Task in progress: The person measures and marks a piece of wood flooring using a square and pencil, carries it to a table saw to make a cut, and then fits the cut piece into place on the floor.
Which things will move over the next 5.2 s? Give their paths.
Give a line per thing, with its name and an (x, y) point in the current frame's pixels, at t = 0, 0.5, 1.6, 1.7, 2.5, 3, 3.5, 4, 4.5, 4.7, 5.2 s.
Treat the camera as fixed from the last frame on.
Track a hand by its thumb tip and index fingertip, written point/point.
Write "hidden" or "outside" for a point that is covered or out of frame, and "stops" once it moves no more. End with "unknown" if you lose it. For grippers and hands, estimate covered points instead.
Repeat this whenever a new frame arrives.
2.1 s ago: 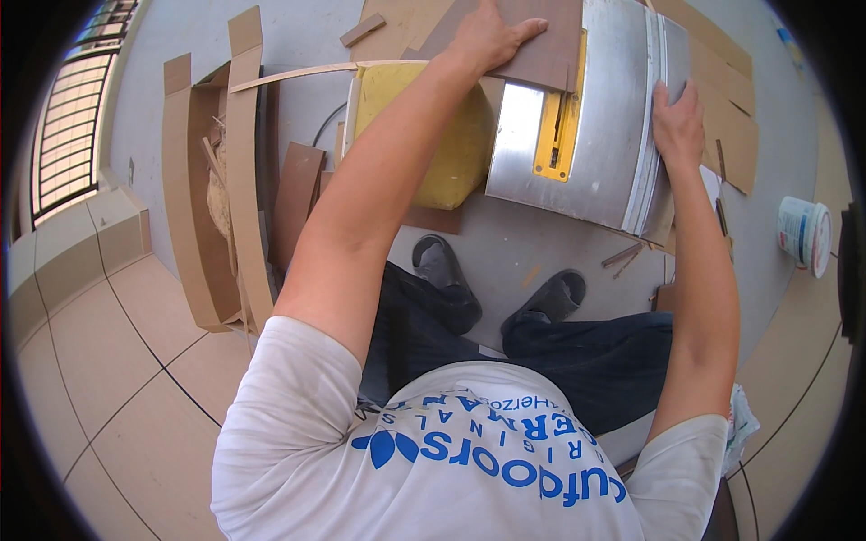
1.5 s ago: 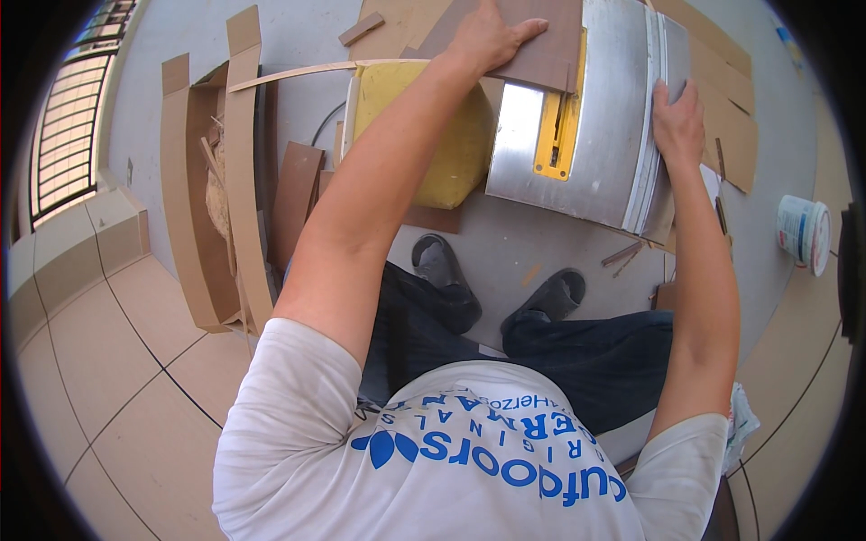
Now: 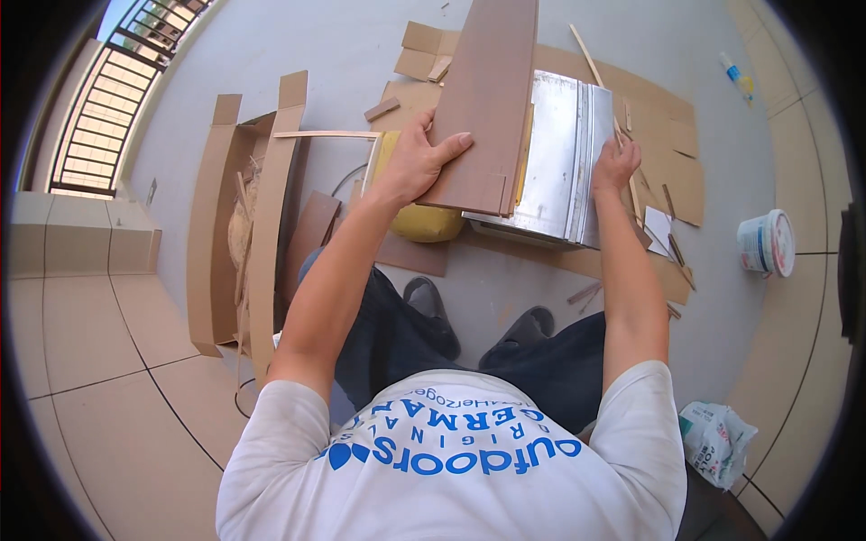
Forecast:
brown wood flooring plank: (487, 95) (418, 135) (389, 96) (385, 94) (388, 96) (387, 97) (386, 99) (389, 102) (389, 108) (390, 107) (386, 115)
left hand: (469, 134)/(456, 114) (328, 147)/(314, 78) (345, 106)/(346, 104) (342, 105)/(343, 103) (344, 108)/(347, 105) stops
right hand: (599, 140)/(616, 134) (497, 302)/(529, 241) (532, 92)/(535, 81) (530, 92)/(528, 80) (528, 94)/(524, 83) stops

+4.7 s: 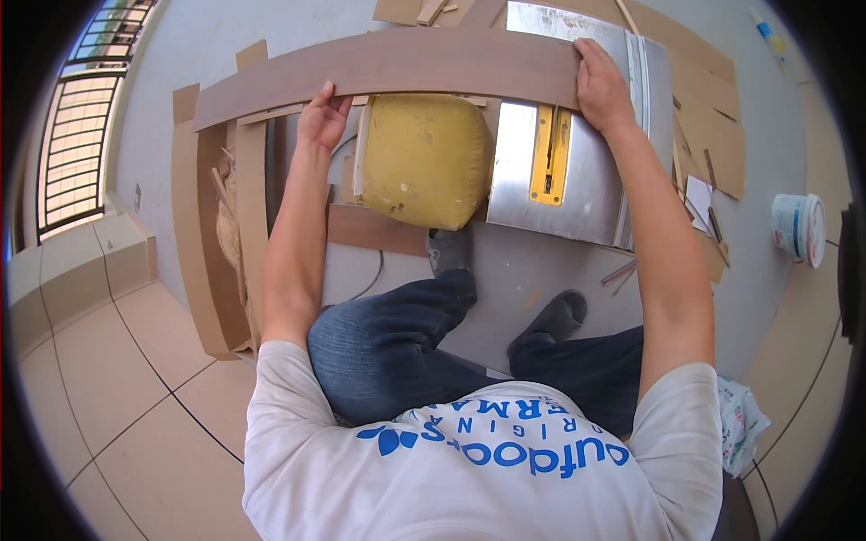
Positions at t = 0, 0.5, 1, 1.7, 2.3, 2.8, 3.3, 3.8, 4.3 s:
brown wood flooring plank: (390, 62) (385, 74) (386, 85) (383, 102) (383, 108) (385, 110) (382, 110) (371, 80) (360, 51)
left hand: (328, 85)/(330, 77) (324, 99)/(322, 90) (322, 110)/(322, 100) unknown
right hand: (583, 61)/(577, 41) (583, 73)/(577, 54) (582, 89)/(577, 67) (581, 106)/(577, 84) (580, 116)/(577, 91) (579, 116)/(576, 92) unknown

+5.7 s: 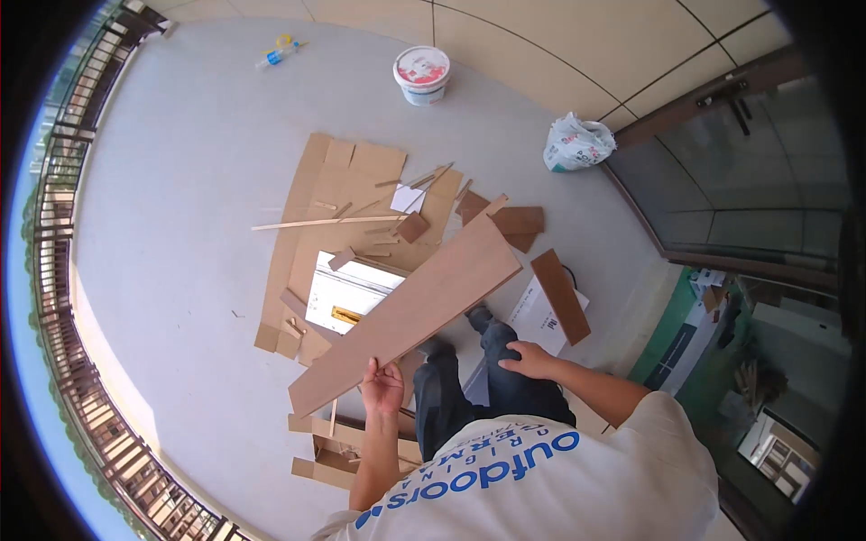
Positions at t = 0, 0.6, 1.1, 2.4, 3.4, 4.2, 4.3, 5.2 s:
brown wood flooring plank: (413, 311) (578, 370) (619, 385) (725, 305) (762, 356) (776, 350) (778, 349) (796, 297)
left hand: (369, 360)/(370, 353) (493, 386)/(488, 383) (580, 343)/(547, 343) (728, 289)/(717, 303) (771, 348)/(762, 354) (782, 347)/(773, 354) (783, 348)/(775, 355) (798, 304)/(793, 314)
right hand: (500, 362)/(509, 344) (564, 384)/(546, 366) (619, 408)/(598, 392) (688, 424)/(685, 422) (727, 428)/(724, 428) (767, 410)/(764, 412) (770, 407)/(767, 409) (798, 334)/(796, 334)

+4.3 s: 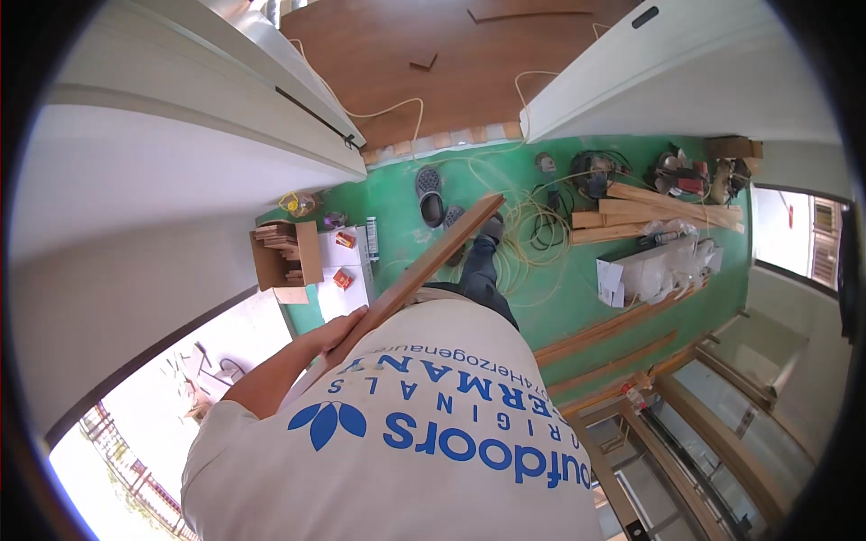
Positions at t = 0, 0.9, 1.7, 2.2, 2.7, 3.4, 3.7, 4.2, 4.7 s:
brown wood flooring plank: (403, 291) (412, 103) outside outside outside hidden hidden outside (117, 25)
left hand: (362, 312)/(368, 331) (393, 129)/(415, 158) outside outside unknown
right hand: (528, 395)/(530, 394) (581, 119)/(581, 122) (547, 39)/(547, 43) outside outside outside outside outside (134, 2)/(134, 2)

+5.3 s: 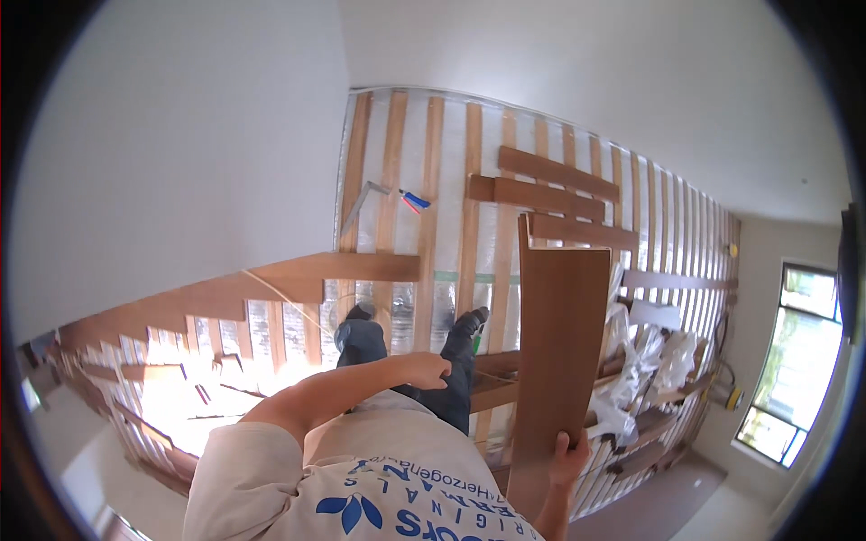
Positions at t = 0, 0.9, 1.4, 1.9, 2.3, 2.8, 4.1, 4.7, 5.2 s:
brown wood flooring plank: (555, 372) (454, 245) (411, 240) (408, 239) (408, 240) (410, 238) (417, 233) (413, 231) (399, 237)
left hand: (447, 389)/(447, 377) (456, 287)/(451, 291) (407, 238)/(405, 236) (402, 229)/(399, 225) (401, 228)/(398, 226) (398, 230)/(397, 229) (374, 191)/(371, 188) (369, 198)/(364, 195) (381, 230)/(378, 229)
right hand: (562, 432)/(568, 431) (469, 237)/(479, 236) (434, 231)/(443, 228) (428, 233)/(436, 229) (426, 233)/(434, 228) (473, 259)/(464, 236) (474, 262)/(463, 235) (471, 261)/(457, 237) (468, 262)/(455, 236)

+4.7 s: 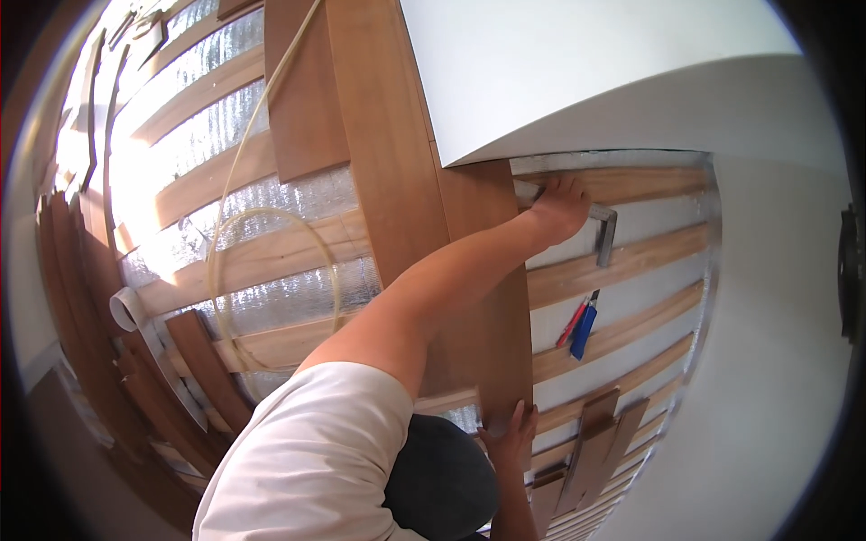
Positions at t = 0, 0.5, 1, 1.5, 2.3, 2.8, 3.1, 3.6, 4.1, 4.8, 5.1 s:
brown wood flooring plank: (498, 304) (497, 298) (494, 301) (492, 299) (495, 306) (486, 300) (489, 296) (499, 327) (501, 321) (504, 321) (491, 319)
metal try square: (590, 210) (586, 208) (586, 208) (586, 208) (586, 208) (586, 208) (586, 208) (586, 208) (607, 215) (661, 242) (661, 242)
left hand: (569, 212)/(573, 200) (520, 267)/(519, 260) (483, 279)/(479, 265) (418, 159)/(427, 126) (402, 171)/(423, 144) (393, 170)/(419, 155) (385, 166)/(413, 150) (509, 280)/(530, 258) (504, 285)/(524, 263) (498, 275)/(518, 258) (505, 279)/(524, 262)
right hand: (481, 433)/(523, 403) (480, 431)/(522, 399) (480, 432)/(524, 398) (500, 333)/(526, 309) (503, 239)/(524, 222) (489, 276)/(521, 250) (516, 369)/(535, 355) (527, 378)/(544, 364) (588, 249)/(609, 246) (560, 357)/(576, 339) (510, 417)/(514, 400)

